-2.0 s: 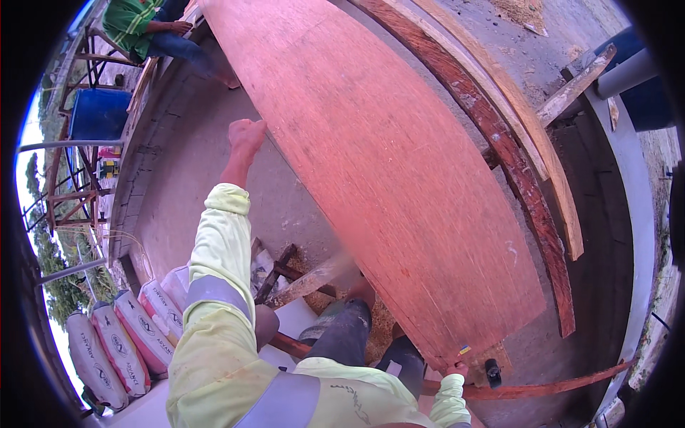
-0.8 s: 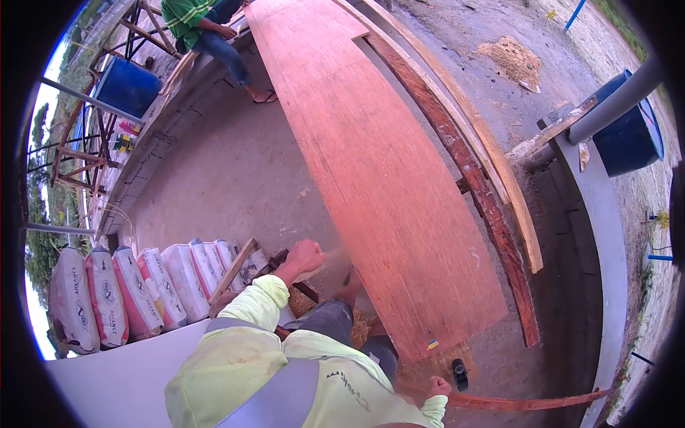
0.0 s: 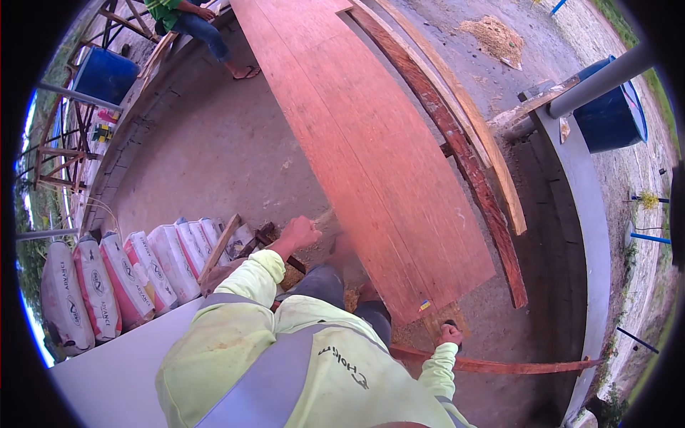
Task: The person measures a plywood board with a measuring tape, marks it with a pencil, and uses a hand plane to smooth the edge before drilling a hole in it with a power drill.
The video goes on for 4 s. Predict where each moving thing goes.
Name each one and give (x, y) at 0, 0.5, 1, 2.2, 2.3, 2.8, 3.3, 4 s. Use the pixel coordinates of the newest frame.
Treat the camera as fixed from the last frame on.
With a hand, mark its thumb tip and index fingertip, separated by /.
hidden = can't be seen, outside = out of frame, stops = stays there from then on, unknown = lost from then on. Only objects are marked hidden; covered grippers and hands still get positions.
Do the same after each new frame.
thin dark marking string: (348, 177) (352, 194) (344, 213) (313, 160) stops
left hand: (318, 235)/(313, 235) (317, 236)/(307, 238) (310, 246)/(300, 247) (321, 241)/(313, 239) (320, 233)/(313, 230) (243, 108)/(241, 95) (289, 188)/(282, 180) (291, 203)/(284, 196)
right hand: (445, 326)/(443, 326) (425, 333)/(423, 333) (406, 326)/(403, 328) (407, 324)/(405, 327) stops

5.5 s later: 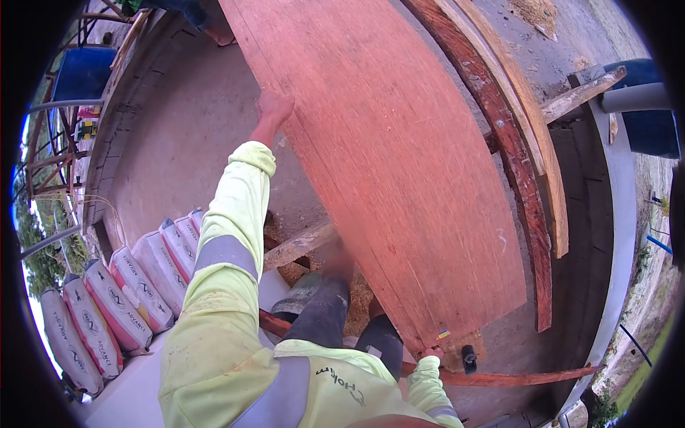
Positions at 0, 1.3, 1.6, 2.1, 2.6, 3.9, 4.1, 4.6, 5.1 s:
thin dark marking string: (316, 155) (310, 164) (332, 199) (374, 212) (370, 203) (353, 218) (352, 216) (347, 209) (320, 155)
left hand: (288, 98)/(283, 105) (231, 113)/(226, 127) (301, 222)/(293, 213) (298, 232)/(292, 215) (312, 250)/(307, 235) (355, 265)/(347, 264) (354, 265)/(347, 265) (340, 254)/(325, 255) (316, 144)/(310, 156)
right hand: (430, 339)/(427, 340) (425, 342)/(424, 338) (422, 349)/(420, 350) (437, 332)/(434, 332) (428, 330)/(426, 331) (413, 337)/(411, 337) (414, 335)/(412, 335) (416, 328)/(414, 329) (418, 332)/(421, 328)

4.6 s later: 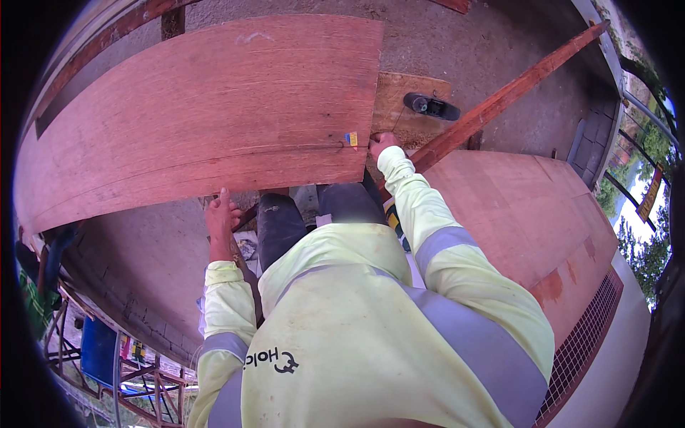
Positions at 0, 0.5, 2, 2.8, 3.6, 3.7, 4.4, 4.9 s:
thin dark marking string: (198, 163) (173, 159) (146, 182) (150, 181) (202, 155) (203, 147) (205, 136) (203, 136)
left hand: (224, 189)/(228, 199) (141, 177)/(149, 183) (113, 198)/(119, 204) (111, 200)/(118, 202) (246, 205)/(248, 213) (251, 195)/(254, 198) (249, 177)/(253, 174) (249, 177)/(254, 174)
right hand: (365, 140)/(369, 142) (382, 137)/(382, 131) (386, 136)/(388, 131) (388, 133)/(394, 129) (395, 139)/(395, 142) (393, 133)/(393, 136) (378, 124)/(378, 125) (378, 124)/(380, 125)

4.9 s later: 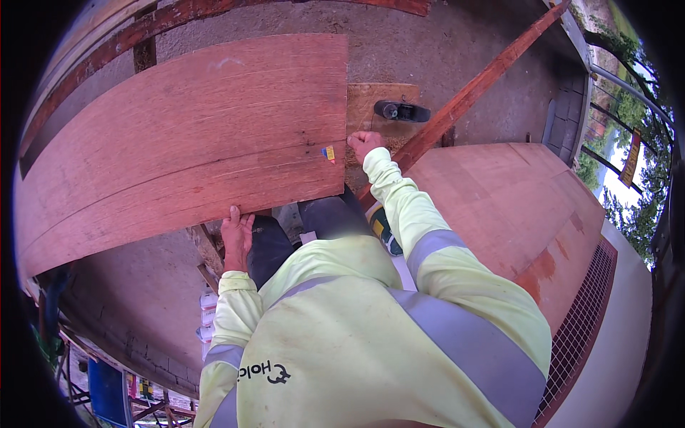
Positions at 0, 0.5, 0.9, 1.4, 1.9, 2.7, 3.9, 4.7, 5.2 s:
thin dark marking string: (182, 171) (184, 172) (186, 173) (186, 178) (171, 183) (157, 186) (160, 210) (160, 207) (193, 176)
long reddish plywood board: (171, 143) (171, 143) (171, 143) (171, 143) (171, 143) (171, 143) (171, 143) (171, 143) (187, 146)
left hand: (231, 206)/(235, 202) (233, 210)/(236, 207) (232, 211)/(235, 206) (233, 211)/(237, 207) (222, 221)/(225, 228) (128, 193)/(133, 198) (99, 233)/(109, 237) (96, 228)/(104, 236) (227, 207)/(233, 211)
right hand: (349, 140)/(351, 140) (349, 145)/(350, 145) (347, 146)/(348, 146) (342, 143)/(345, 146) (349, 142)/(347, 144) (370, 144)/(373, 141) (374, 149)/(381, 140) (372, 136)/(378, 134) (362, 142)/(366, 144)

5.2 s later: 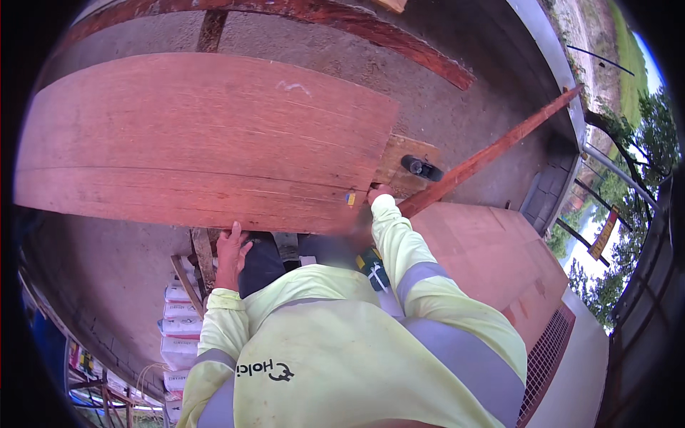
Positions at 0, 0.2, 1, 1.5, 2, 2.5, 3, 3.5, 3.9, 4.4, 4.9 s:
thin dark marking string: (198, 173) (185, 167) (184, 123) (186, 126) (189, 123) (192, 130) (196, 130) (195, 130) (194, 130) (189, 124) (162, 123)
long reddish plywood board: (198, 139) (192, 136) (179, 107) (169, 108) stops
left hand: (235, 222)/(237, 225) (233, 212)/(234, 210) (231, 195)/(230, 191) (238, 209)/(238, 207) (255, 225)/(244, 218) (261, 232)/(246, 225) (265, 240)/(250, 229) (262, 242)/(248, 232) (264, 243)/(249, 232) (251, 240)/(238, 230) (124, 141)/(128, 150)
right hand: (368, 188)/(370, 190) (375, 188)/(374, 192) (391, 148)/(391, 148) (383, 136)/(382, 136) (380, 139)/(379, 138) (377, 136)/(376, 136) (383, 142)/(380, 144) (383, 139)/(380, 140) (379, 137)/(377, 138) (368, 132)/(368, 130) (383, 131)/(383, 130)

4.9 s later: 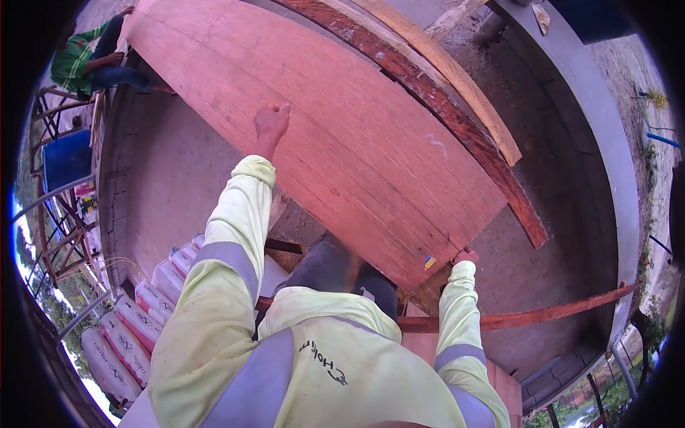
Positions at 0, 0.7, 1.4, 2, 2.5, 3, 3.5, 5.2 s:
thin dark marking string: (310, 120) (280, 106) (293, 110) (284, 116) (301, 114) (293, 126) (276, 89) (217, 79)
left hand: (289, 106)/(285, 114) (268, 95)/(268, 106) (278, 92)/(272, 103) (231, 80)/(230, 91) (280, 90)/(276, 100) (229, 100)/(229, 111) (310, 260)/(308, 260) (268, 310)/(299, 298)
right hand: (459, 245)/(459, 245) (461, 246)/(463, 247) (467, 252)/(468, 253) (467, 251)/(467, 251) (466, 251)/(467, 251) (465, 248)/(466, 249) (464, 262)/(462, 261) (431, 281)/(452, 261)

